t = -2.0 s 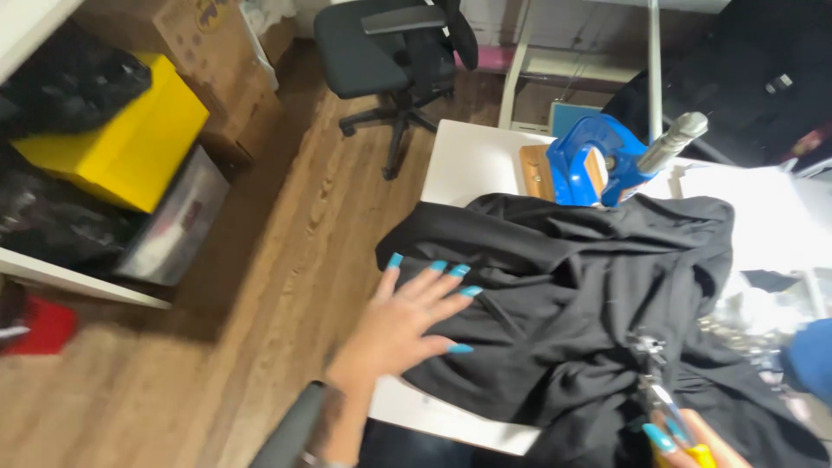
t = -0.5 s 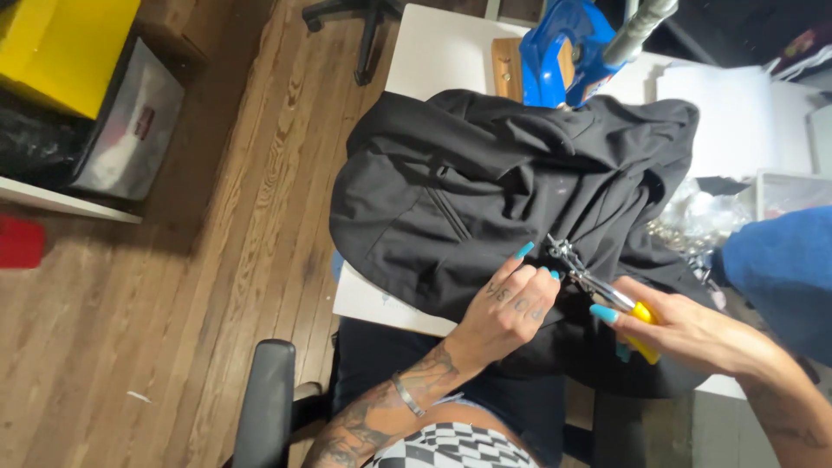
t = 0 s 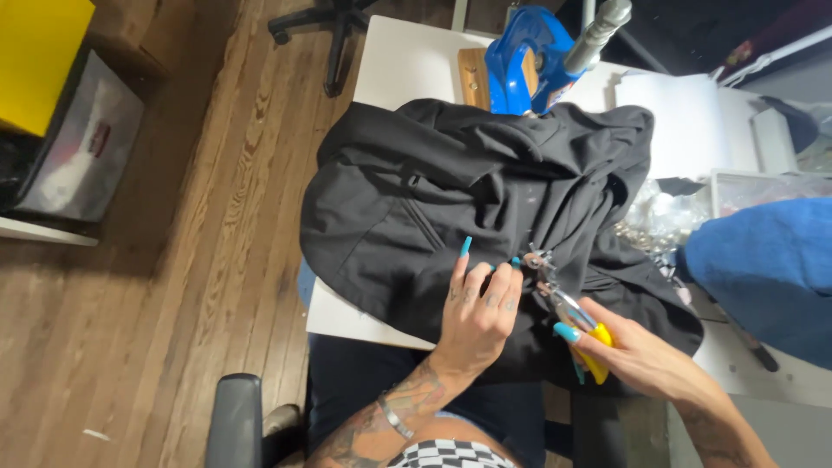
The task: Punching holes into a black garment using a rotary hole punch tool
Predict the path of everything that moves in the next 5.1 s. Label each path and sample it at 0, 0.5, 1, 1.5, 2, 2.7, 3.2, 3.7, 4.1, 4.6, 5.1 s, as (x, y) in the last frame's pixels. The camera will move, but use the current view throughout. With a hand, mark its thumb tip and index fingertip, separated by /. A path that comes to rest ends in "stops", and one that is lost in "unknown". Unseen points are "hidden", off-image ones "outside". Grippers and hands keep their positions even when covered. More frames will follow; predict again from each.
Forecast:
left hand: (506, 282)/(515, 270) (522, 295)/(524, 287) (525, 307)/(535, 294) (493, 272)/(508, 253) (520, 289)/(525, 282) (523, 297)/(525, 294) (522, 300)/(525, 297) (515, 315)/(527, 305) (517, 315)/(526, 310) (504, 311)/(513, 306) (509, 314)/(516, 309)
right hand: (570, 332)/(559, 325) (573, 330)/(579, 336) (571, 316)/(571, 318) (570, 323)/(553, 317) (572, 325)/(557, 326) (578, 327)/(553, 316) (573, 330)/(563, 325) (565, 339)/(580, 337) (566, 364)/(583, 344) (567, 358)/(581, 347) (572, 356)/(562, 346)

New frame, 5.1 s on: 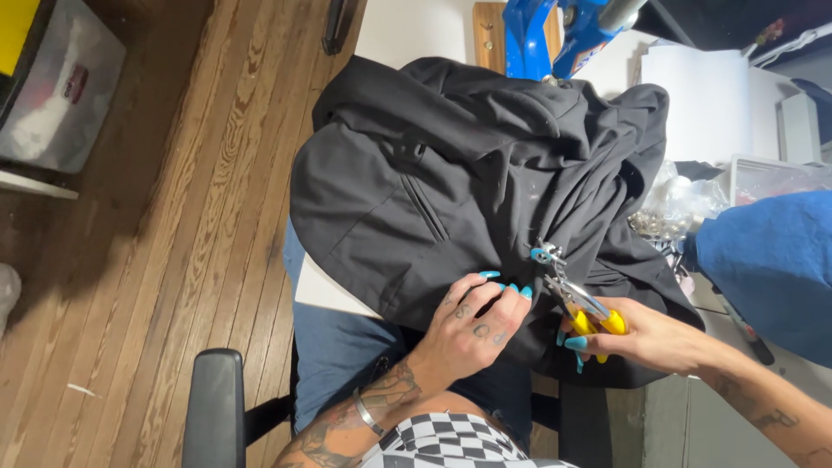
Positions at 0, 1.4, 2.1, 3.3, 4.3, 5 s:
black jacket: (491, 208) (475, 210) (466, 198) (471, 205) (464, 211) (462, 214)
yellow-handled rotary hole punch: (568, 291) (565, 285) (549, 282) (551, 297) (548, 301) (542, 303)
left hand: (518, 301)/(525, 296) (520, 283)/(516, 252) (496, 278)/(499, 263) (498, 283)/(503, 269) (492, 308)/(501, 303) (484, 314)/(493, 306)
right hand: (577, 345)/(565, 333) (575, 320)/(578, 334) (567, 313)/(559, 331) (549, 327)/(564, 355) (557, 329)/(543, 341) (542, 330)/(551, 355)

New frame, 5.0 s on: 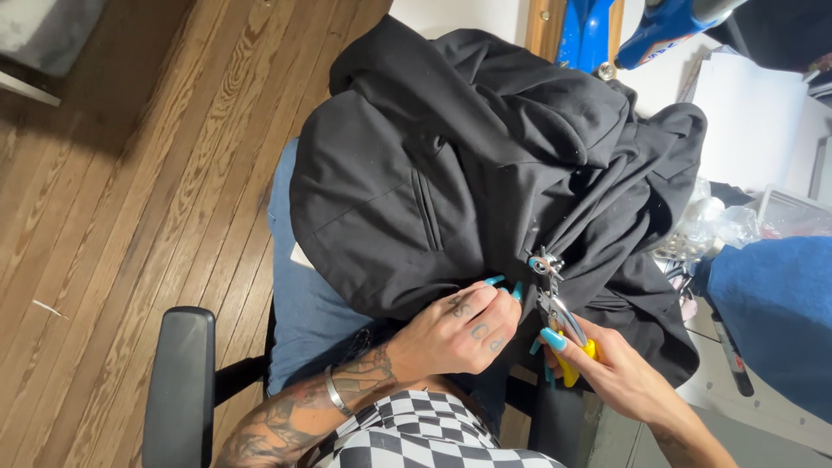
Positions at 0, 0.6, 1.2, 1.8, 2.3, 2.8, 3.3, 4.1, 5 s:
left hand: (503, 315)/(512, 306) (509, 323)/(511, 317) (503, 296)/(506, 251) (571, 324)/(537, 275) (542, 312)/(530, 276) (492, 258)/(498, 260) (520, 246)/(499, 266) (526, 269)/(502, 280) (501, 296)/(505, 292)
right hand: (548, 335)/(551, 361) (555, 340)/(534, 350) (553, 339)/(559, 366) (552, 335)/(552, 359) (545, 339)/(543, 358) (552, 336)/(540, 342) (540, 344)/(534, 351) (547, 346)/(532, 365) (539, 344)/(530, 353)

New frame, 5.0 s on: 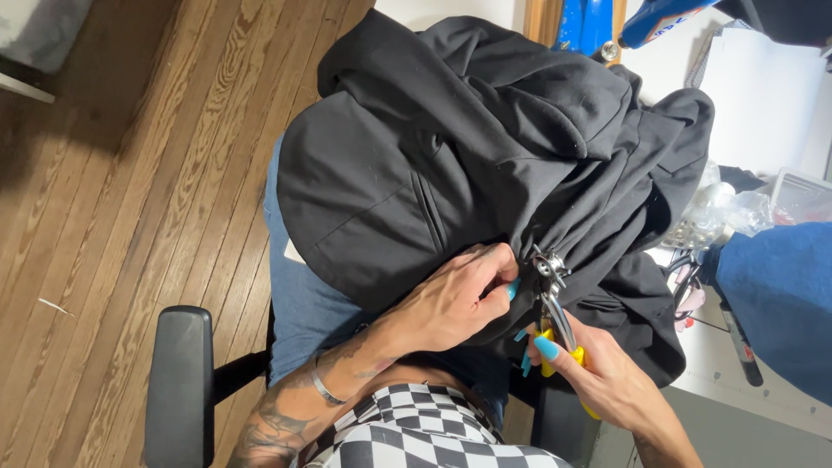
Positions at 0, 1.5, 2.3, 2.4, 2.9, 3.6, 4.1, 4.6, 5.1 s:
yellow-handled rotary hole punch: (551, 309) (567, 302) (574, 324) (569, 324) (560, 310) (590, 332) (580, 334) (570, 339) (565, 330)
left hand: (500, 290)/(505, 285) (612, 338)/(592, 319) (615, 351)/(623, 344) (616, 362)/(615, 364) (614, 331)/(585, 349) (545, 386)/(538, 373) (565, 351)/(554, 330) (528, 306)/(538, 309) (555, 240)/(521, 248)
right hand: (541, 337)/(532, 346) (562, 357)/(550, 331) (550, 392)/(549, 382) (546, 387)/(549, 328) (552, 381)/(539, 346) (585, 379)/(565, 390) (579, 385)/(526, 363) (569, 377)/(527, 356) (562, 369)/(524, 375)

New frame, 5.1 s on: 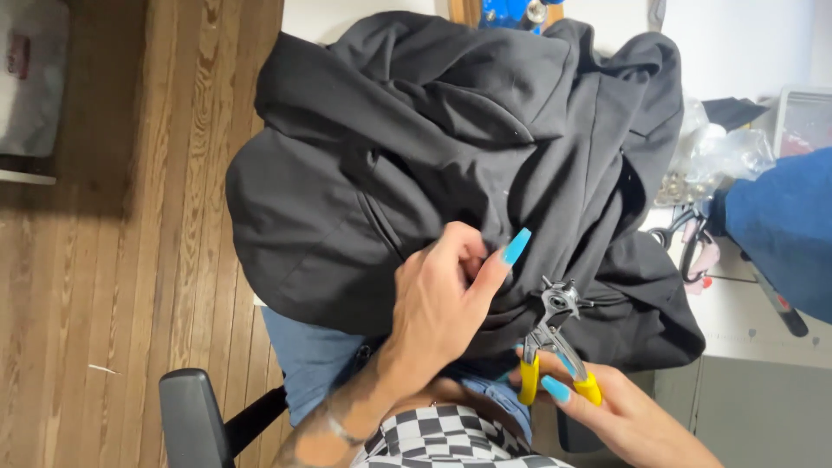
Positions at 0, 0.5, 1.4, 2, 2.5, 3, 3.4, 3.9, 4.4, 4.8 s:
black jacket: (465, 192) (476, 206) (487, 207) (482, 209) (489, 209) (494, 217) (496, 236) (498, 236) (485, 233) (500, 244)
yellow-handled rotary hole punch: (549, 339) (560, 364) (667, 269) (685, 237) (686, 237) (713, 316) (539, 362) (518, 346) (624, 351) (656, 279)
left hand: (508, 253)/(477, 266) (456, 196)/(446, 228) (432, 279)/(430, 258) (445, 308)/(424, 282) (405, 275)/(396, 288) (475, 339)/(447, 334) (477, 335)/(449, 340) (451, 319)/(434, 328) (442, 347)/(437, 345) (519, 148)/outside
right hand: (546, 386)/(515, 393) (560, 409)/(522, 376) (646, 320)/(601, 297) (670, 288)/(614, 273) (671, 283)/(611, 270) (697, 387)/(637, 333) (555, 425)/(515, 394) (538, 414)/(512, 397) (625, 412)/(606, 377) (612, 333)/(582, 299)

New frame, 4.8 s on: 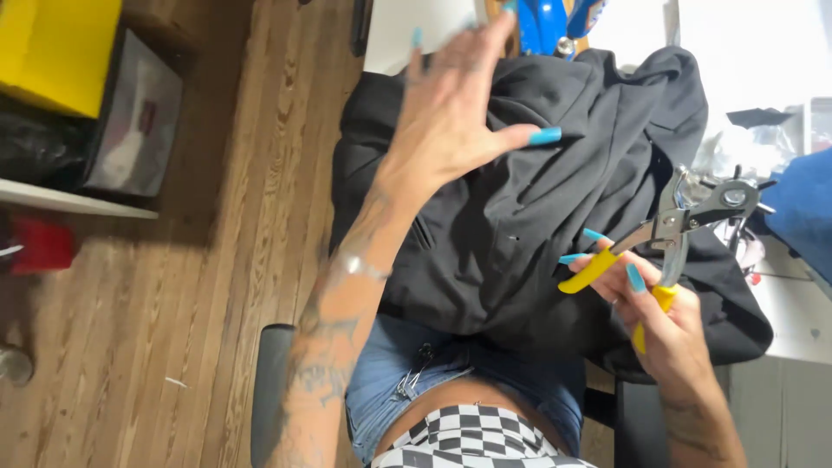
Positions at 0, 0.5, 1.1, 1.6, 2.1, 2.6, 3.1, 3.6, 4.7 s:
black jacket: (533, 214) (535, 210) (525, 216) (525, 234) (523, 223) (524, 213) (244, 89) hidden (504, 160)
yellow-handled rotary hole punch: (670, 231) (731, 227) (634, 304) (583, 323) (687, 269) (668, 315) (689, 350) (740, 356) (638, 148)
left hand: (544, 135)/(508, 15) (376, 104)/(384, 83) (398, 129)/(383, 118) (449, 181)/(394, 141) (438, 141)/(453, 138) (402, 106)/(391, 101) outside unknown
right hand: (635, 279)/(608, 258) (688, 276)/(671, 255) (621, 370)/(610, 324) (584, 383)/(568, 343) (668, 321)/(639, 292) (646, 391)/(616, 349) (671, 428)/(652, 370) (678, 408)/(667, 401) (596, 195)/(608, 141)

